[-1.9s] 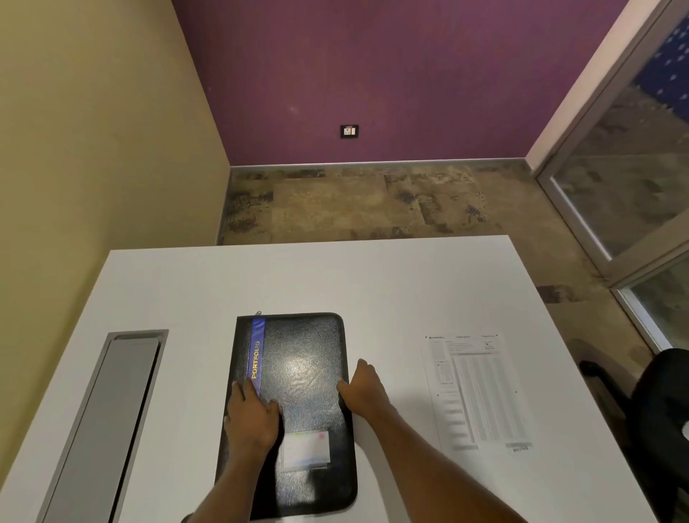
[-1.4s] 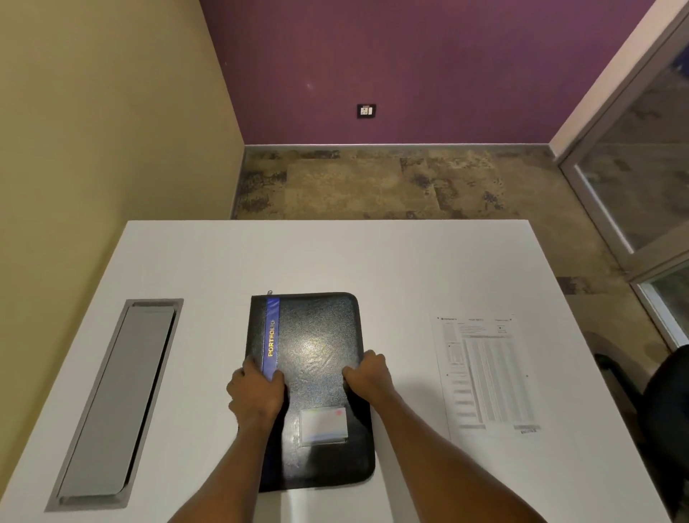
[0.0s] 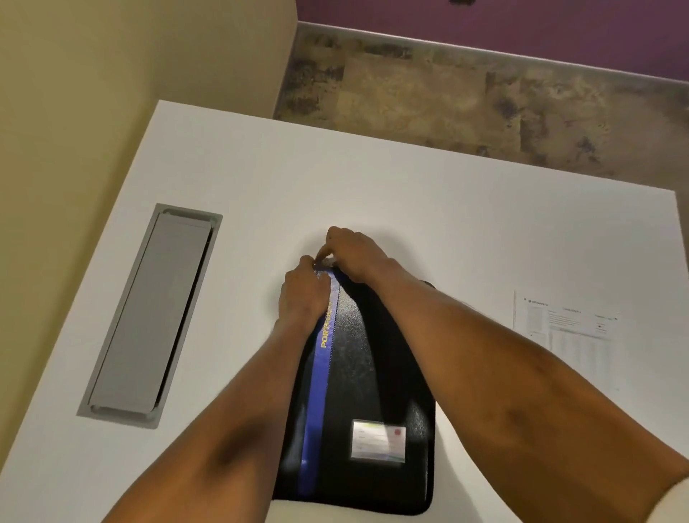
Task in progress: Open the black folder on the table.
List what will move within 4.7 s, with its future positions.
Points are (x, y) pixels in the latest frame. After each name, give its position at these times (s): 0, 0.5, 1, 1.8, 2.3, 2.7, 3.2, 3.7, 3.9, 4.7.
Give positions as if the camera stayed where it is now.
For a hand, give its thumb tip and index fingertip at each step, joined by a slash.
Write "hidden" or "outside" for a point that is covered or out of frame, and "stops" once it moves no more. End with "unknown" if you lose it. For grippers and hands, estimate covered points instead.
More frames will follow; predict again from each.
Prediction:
left hand: (319, 275)/(317, 269) (325, 275)/(316, 269) (339, 276)/(330, 270) (338, 271)/(328, 273) (334, 274)/(326, 275) (339, 281)/(328, 270) (462, 357)/(440, 299) (450, 351)/(442, 295) (451, 352)/(443, 296) (440, 451)/(456, 395)
right hand: (335, 264)/(320, 261) (347, 261)/(348, 265) (376, 269)/(380, 271) (437, 282)/(433, 288) (465, 345)/(458, 347) (454, 383)/(448, 383) (444, 382)/(443, 381) (436, 405)/(442, 404) (433, 439)/(438, 436) (432, 498)/(429, 500)

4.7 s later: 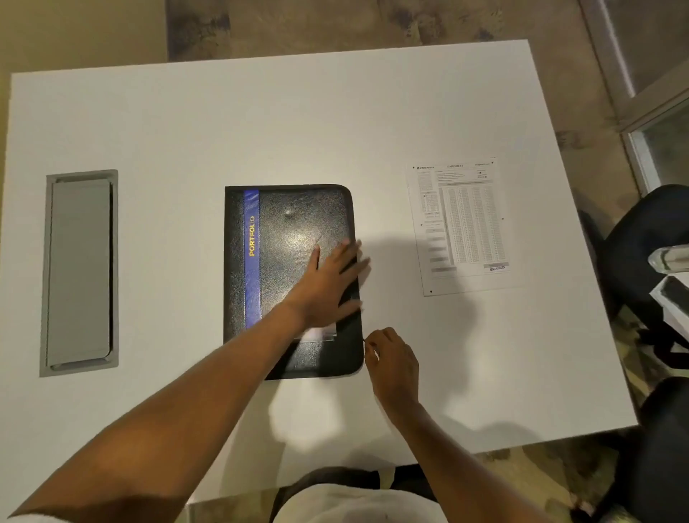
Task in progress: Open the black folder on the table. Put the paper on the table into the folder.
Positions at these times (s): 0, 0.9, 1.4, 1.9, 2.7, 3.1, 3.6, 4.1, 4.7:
black zippered portfolio folder: (292, 278) (295, 269) (296, 264) (298, 258) (279, 264) (223, 279) (226, 278) (232, 279) (226, 280)
left hand: (361, 302)/(366, 256) (359, 369)/(363, 316) (355, 360)/(363, 314) (367, 352)/(371, 301) (253, 345)/(258, 329) (93, 358)/(75, 323) (107, 353)/(90, 349) (142, 349)/(102, 334) (337, 264)/(312, 237)
right hand: (369, 343)/(367, 346) (368, 369)/(369, 374) (315, 376)/(316, 379) (276, 389)/(283, 397) (340, 339)/(338, 298) (348, 340)/(338, 299) (358, 345)/(344, 304) (355, 334)/(343, 296) (430, 261)/(445, 217)

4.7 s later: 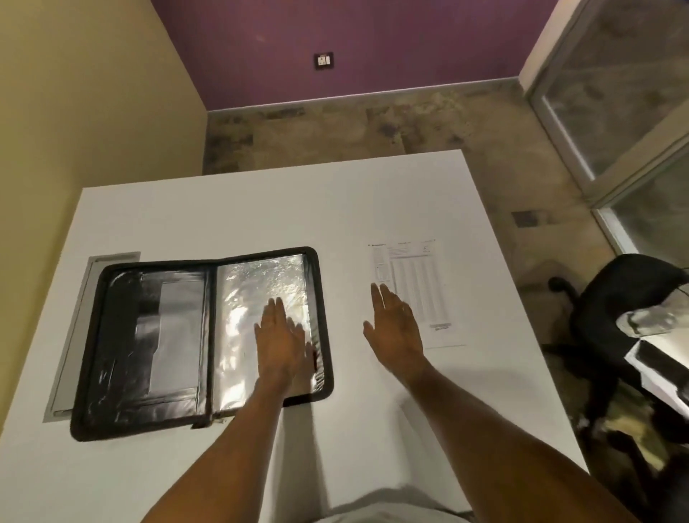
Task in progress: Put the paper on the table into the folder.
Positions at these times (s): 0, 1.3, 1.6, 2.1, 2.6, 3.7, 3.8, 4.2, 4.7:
stack of printed paper sheets: (413, 291) (411, 293) (410, 294) (412, 294) (408, 289) (411, 279) (410, 280) (402, 288) (333, 300)
left hand: (293, 321)/(275, 299) (389, 302)/(383, 303) (386, 296)/(377, 298) (380, 303)/(380, 294) (372, 295)/(373, 284) (395, 284)/(387, 270) (394, 284)/(387, 271) (384, 291)/(378, 282) (315, 305)/(314, 291)
right hand: (367, 318)/(378, 283) (438, 291)/(454, 277) (437, 295)/(451, 281) (438, 289)/(453, 277) (434, 277)/(425, 264) (432, 282)/(437, 270) (432, 282)/(436, 271) (427, 288)/(426, 272) (356, 294)/(354, 282)

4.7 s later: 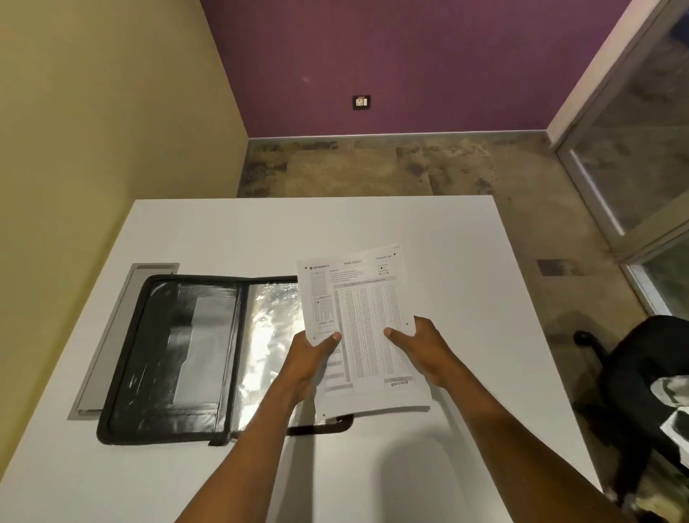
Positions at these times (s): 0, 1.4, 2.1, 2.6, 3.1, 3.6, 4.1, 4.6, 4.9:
stack of printed paper sheets: (360, 332) (314, 291) (323, 271) (323, 261) (302, 217) (269, 211) (261, 223) (268, 239) (274, 244)
left hand: (343, 335)/(342, 321) (255, 285)/(259, 286) (256, 282)/(257, 286) (256, 285)/(256, 288) (258, 288)/(263, 290) (267, 290)/(267, 290) (271, 290)/(272, 285) (315, 274)/(313, 280) (315, 276)/(315, 283)
right hand: (384, 328)/(383, 316) (330, 286)/(333, 284) (340, 270)/(341, 267) (339, 261)/(342, 256) (320, 220)/(324, 213) (289, 212)/(293, 206) (279, 223)/(280, 219) (285, 235)/(287, 233) (288, 239)/(291, 237)

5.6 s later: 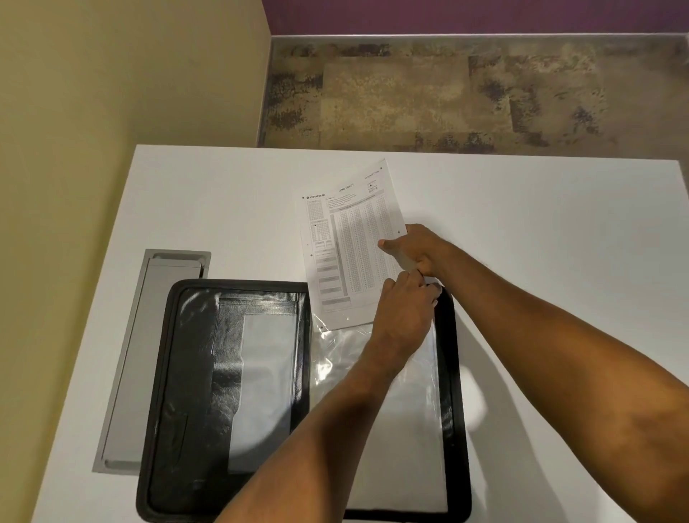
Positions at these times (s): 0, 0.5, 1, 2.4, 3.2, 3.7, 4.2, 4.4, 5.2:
stack of printed paper sheets: (358, 248) (363, 256) (368, 260) (368, 317) (369, 361) (371, 401) (380, 409) stops
left hand: (432, 291)/(436, 287) (427, 306)/(431, 303) (428, 286)/(428, 291) (430, 290)/(431, 292) (431, 298)/(436, 292) (415, 312)/(414, 318) (375, 342)/(385, 331) (350, 335)/(359, 320) (351, 335)/(359, 318)
right hand: (375, 239)/(386, 240) (379, 241)/(404, 247) (405, 251)/(404, 250) (403, 241)/(403, 240) (384, 267)/(397, 289) (366, 289)/(400, 307) (395, 310)/(412, 311) (433, 309)/(425, 313) (424, 342)/(421, 330)

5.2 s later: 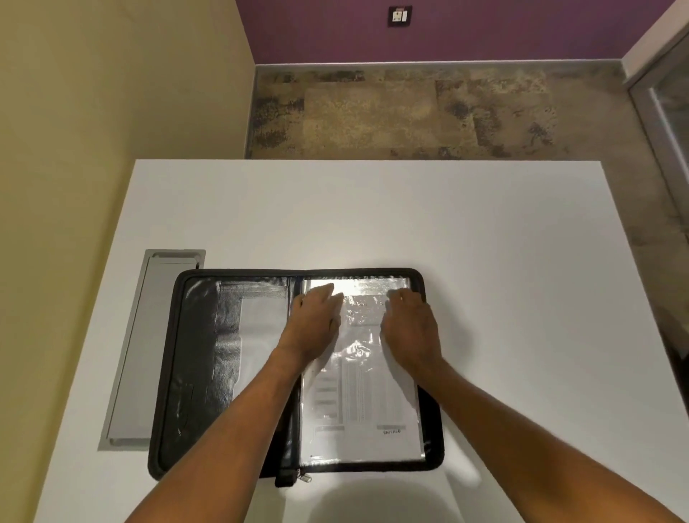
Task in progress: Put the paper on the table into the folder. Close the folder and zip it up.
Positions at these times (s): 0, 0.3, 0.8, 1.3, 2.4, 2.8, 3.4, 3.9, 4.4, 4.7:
black zippered portfolio folder: (295, 367) (295, 367) (297, 371) (316, 388) (413, 447) (408, 402) (402, 388) (407, 398) stops
left hand: (332, 314)/(339, 300) (250, 316)/(244, 292) (191, 332)/(164, 324) (194, 334)/(184, 333) (398, 376)/(402, 349) (416, 421)/(411, 372) (410, 432)/(410, 385) outside/(340, 509) outside outside
right hand: (394, 315)/(391, 306) (372, 402)/(381, 362) (403, 436)/(413, 393) (428, 451)/(438, 407) (424, 446)/(415, 401) (455, 433)/(477, 391) (454, 448)/(469, 401) (415, 515)/(410, 513) outside outside

